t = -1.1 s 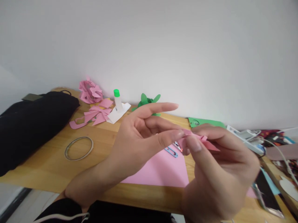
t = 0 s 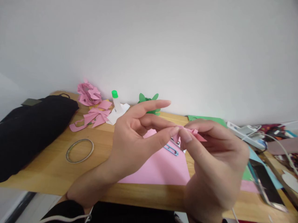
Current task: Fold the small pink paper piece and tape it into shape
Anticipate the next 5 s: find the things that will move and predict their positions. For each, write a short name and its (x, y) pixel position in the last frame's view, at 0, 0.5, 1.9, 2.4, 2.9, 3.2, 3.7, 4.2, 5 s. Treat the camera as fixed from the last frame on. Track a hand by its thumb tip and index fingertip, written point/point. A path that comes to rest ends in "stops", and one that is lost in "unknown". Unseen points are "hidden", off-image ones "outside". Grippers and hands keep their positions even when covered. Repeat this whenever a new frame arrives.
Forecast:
small folded pink paper piece: (191, 134) (182, 126) (186, 138) (188, 144) (183, 118) (190, 120) (189, 124) (178, 135) (183, 128)
left hand: (180, 128)/(171, 104) (172, 118)/(167, 100) (182, 131)/(192, 117) (182, 138)/(193, 119) (165, 128)/(180, 107) (174, 144)/(203, 130) (163, 136)/(189, 128) (172, 126)/(181, 116) (177, 136)/(197, 124)
right hand: (180, 133)/(184, 135) (187, 124)/(185, 127) (185, 124)/(187, 124) (187, 124)/(190, 130) (209, 121)/(235, 105) (188, 133)/(217, 104) (194, 125)/(216, 98) (188, 131)/(200, 101) (186, 133)/(214, 99)

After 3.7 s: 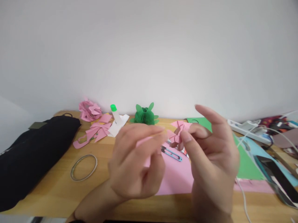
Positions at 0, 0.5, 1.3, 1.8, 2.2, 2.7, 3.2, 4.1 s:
small folded pink paper piece: (178, 132) (169, 143) (174, 136) (174, 133) (176, 136) (176, 136) (173, 128) (173, 134)
left hand: (158, 145)/(177, 137) (164, 135)/(170, 126) (171, 143)/(185, 131) (170, 130)/(175, 129) (172, 135)/(176, 137) (173, 134)/(176, 136) (169, 128)/(170, 129) (171, 134)/(174, 134)
right hand: (184, 131)/(198, 106) (179, 138)/(184, 110) (177, 141)/(195, 108) (172, 137)/(195, 107) (177, 136)/(194, 108) (180, 138)/(198, 111) (179, 154)/(177, 157) (176, 140)/(176, 138)

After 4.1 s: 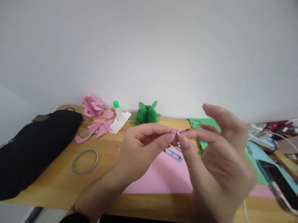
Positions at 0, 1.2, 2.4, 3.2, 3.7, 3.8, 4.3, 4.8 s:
left hand: (176, 133)/(181, 133) (179, 135)/(186, 134) (178, 135)/(185, 134) (177, 134)/(185, 135) (178, 136)/(187, 135) (179, 135)/(186, 134) (180, 135)/(187, 134) (179, 136)/(189, 134)

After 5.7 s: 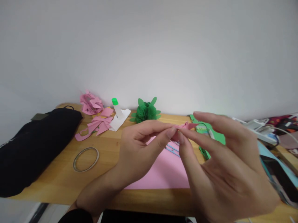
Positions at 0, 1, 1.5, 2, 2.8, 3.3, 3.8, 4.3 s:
small folded pink paper piece: (182, 127) (180, 127) (178, 135) (180, 134) (175, 135) (175, 134) (177, 133) (178, 136)
left hand: (175, 129)/(183, 131) (174, 131)/(188, 132) (174, 131)/(179, 140) (177, 129)/(182, 137) (174, 129)/(182, 136) (175, 130)/(181, 134) (174, 132)/(181, 135) (178, 135)/(183, 140)
right hand: (184, 135)/(183, 130) (182, 136)/(182, 129) (193, 135)/(191, 115) (192, 139)/(190, 128) (184, 136)/(181, 131) (184, 135)/(184, 133) (179, 138)/(181, 144) unknown

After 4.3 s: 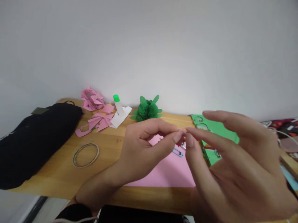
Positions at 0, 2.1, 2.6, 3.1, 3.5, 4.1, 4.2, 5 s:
small folded pink paper piece: (183, 134) (185, 127) (185, 129) stops
left hand: (183, 133)/(189, 138) (179, 129)/(189, 130) (185, 134)/(194, 132) (183, 136)/(197, 132) (179, 132)/(193, 134) (180, 132)/(188, 136) (180, 132)/(189, 136) (178, 134)/(196, 135)

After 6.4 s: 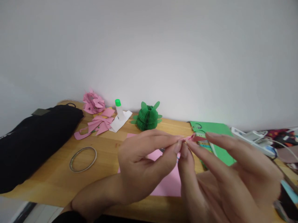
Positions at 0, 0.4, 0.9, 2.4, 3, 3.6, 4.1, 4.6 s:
small folded pink paper piece: (187, 139) (189, 138) (190, 137) (125, 101) hidden outside outside (89, 164)
left hand: (180, 142)/(194, 145) (182, 143)/(193, 145) (182, 142)/(191, 140) (120, 102)/(123, 110) unknown
right hand: (185, 147)/(193, 143) (188, 146)/(189, 143) (189, 141)/(192, 140) (214, 135)/(214, 138) (112, 125)/(115, 124) (109, 131)/(112, 126) (108, 131)/(111, 125) (129, 116)/(121, 120)

